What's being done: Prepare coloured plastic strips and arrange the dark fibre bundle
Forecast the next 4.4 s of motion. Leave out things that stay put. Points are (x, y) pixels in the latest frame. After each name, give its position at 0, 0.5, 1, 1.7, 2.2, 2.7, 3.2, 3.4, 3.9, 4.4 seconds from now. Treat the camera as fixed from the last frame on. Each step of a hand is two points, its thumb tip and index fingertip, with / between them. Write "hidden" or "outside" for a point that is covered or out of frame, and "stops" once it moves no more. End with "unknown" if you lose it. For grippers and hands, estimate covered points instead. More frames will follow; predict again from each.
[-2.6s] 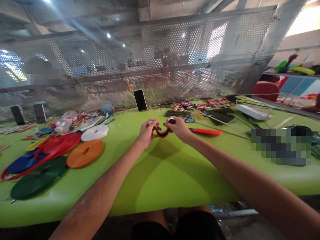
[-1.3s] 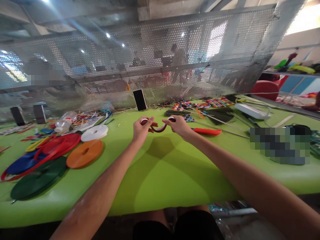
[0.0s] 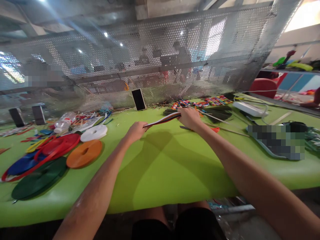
bundle of coloured plastic strips: (162, 120) (160, 125) (160, 127) (160, 127) (160, 124) (158, 125) (158, 126) (158, 124) (157, 124) (153, 122)
left hand: (152, 127)/(146, 132) (157, 130)/(149, 135) (155, 130)/(150, 133) (150, 132)/(149, 132) (151, 127)/(144, 132) (156, 123)/(147, 129) (160, 121)/(157, 124) (165, 124)/(159, 124) (163, 122)/(155, 127) (142, 111)/(146, 120)
right hand: (179, 116)/(179, 115) (174, 122)/(174, 123) (171, 126)/(172, 129) (173, 127)/(172, 126) (170, 125)/(174, 124) (163, 125)/(170, 127) (162, 127)/(168, 125) (163, 129)/(165, 128) (161, 134)/(161, 127) (162, 121)/(164, 126)

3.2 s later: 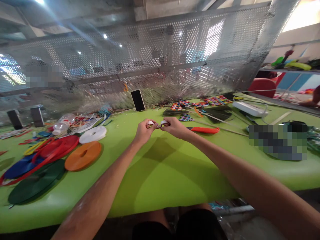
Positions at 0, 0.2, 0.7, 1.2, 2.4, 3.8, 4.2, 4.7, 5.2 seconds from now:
bundle of coloured plastic strips: (158, 127) (158, 125) (157, 125) (152, 123) (156, 120) (156, 125) (154, 126) (155, 129) (153, 130)
left hand: (160, 122)/(156, 125) (164, 125)/(159, 125) (162, 123)/(154, 128) (141, 112)/(145, 122) (147, 118)/(140, 126) (161, 121)/(158, 125) (161, 121)/(154, 127) (162, 121)/(153, 126) (156, 123)/(151, 124)
right hand: (161, 128)/(167, 126) (162, 130)/(164, 129) (161, 135)/(161, 128) (161, 122)/(164, 127) (168, 120)/(168, 123) (157, 122)/(162, 122) (159, 124)/(161, 124) (158, 127)/(161, 128) (156, 132)/(156, 131)

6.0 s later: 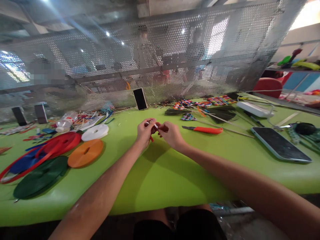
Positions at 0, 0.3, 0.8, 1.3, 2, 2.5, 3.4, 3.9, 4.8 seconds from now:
left hand: (157, 119)/(154, 120) (155, 116)/(151, 118) (161, 119)/(160, 120) (161, 118)/(159, 118) (161, 118)/(160, 121) (159, 117)/(159, 121) (154, 112)/(159, 124) (157, 115)/(162, 125) (156, 113)/(159, 128)
right hand: (159, 131)/(160, 132) (157, 128)/(161, 130) (154, 129)/(156, 131) (155, 127)/(157, 129) (151, 133)/(155, 134) (153, 131)/(154, 134) (149, 136)/(155, 145) (149, 137)/(156, 146) (149, 139)/(157, 148)

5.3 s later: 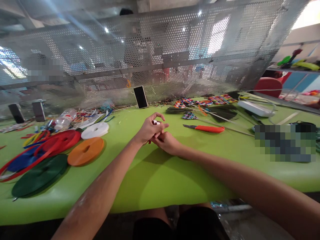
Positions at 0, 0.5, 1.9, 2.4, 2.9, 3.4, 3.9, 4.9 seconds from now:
bundle of coloured plastic strips: (156, 125) (152, 132) (154, 128) (154, 128) (152, 125) (160, 126) (156, 132) (152, 140)
left hand: (169, 125)/(163, 121) (162, 118)/(156, 117) (161, 115)/(157, 121) (158, 113)/(156, 120) (151, 110)/(153, 123) (163, 123)/(158, 131) (156, 121)/(154, 127) (167, 130)/(164, 136)
right hand: (151, 140)/(156, 145) (157, 139)/(155, 139) (155, 134)/(156, 138) (156, 132)/(158, 138) (156, 131)/(158, 136) (165, 122)/(170, 126) (177, 115)/(182, 119) (177, 119)/(179, 124)

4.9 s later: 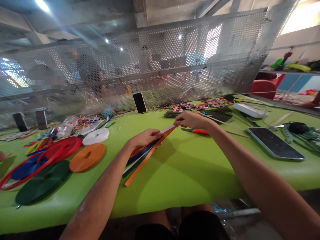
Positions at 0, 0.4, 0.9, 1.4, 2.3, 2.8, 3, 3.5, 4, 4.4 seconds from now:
bundle of coloured plastic strips: (151, 145) (153, 142) (153, 141) (152, 142) (158, 134) stops
left hand: (166, 135)/(163, 140) (165, 142)/(163, 140) (167, 134)/(162, 137) (166, 132)/(161, 138) (159, 137)/(158, 138) (161, 136)/(164, 135) (160, 138)/(163, 136) (157, 139)/(158, 137) stops
right hand: (175, 123)/(177, 128) (175, 125)/(178, 129) (171, 116)/(171, 116) (163, 124)/(162, 126) (168, 124)/(168, 126) (167, 122)/(167, 124) (165, 123)/(167, 127) (168, 123)/(170, 126) (165, 136)/(161, 133) (165, 136)/(161, 138)

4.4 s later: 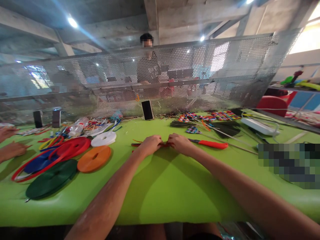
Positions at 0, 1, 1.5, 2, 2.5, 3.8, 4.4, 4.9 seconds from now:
bundle of coloured plastic strips: (163, 144) (165, 143) (165, 144) (165, 145) (165, 138) (165, 134) (164, 129) (165, 136)
left hand: (162, 146)/(163, 147) (159, 141)/(162, 142) (164, 146)/(163, 147) (162, 149)/(161, 150) (161, 139)/(158, 143) (158, 135)/(151, 142) (150, 133)/(147, 137) (151, 137)/(151, 136)
right hand: (171, 144)/(167, 146) (174, 144)/(171, 143) (173, 145)/(172, 145) (173, 146)/(174, 148) (175, 138)/(177, 142) (174, 132)/(185, 140) (180, 131)/(182, 134) (186, 134)/(184, 136)

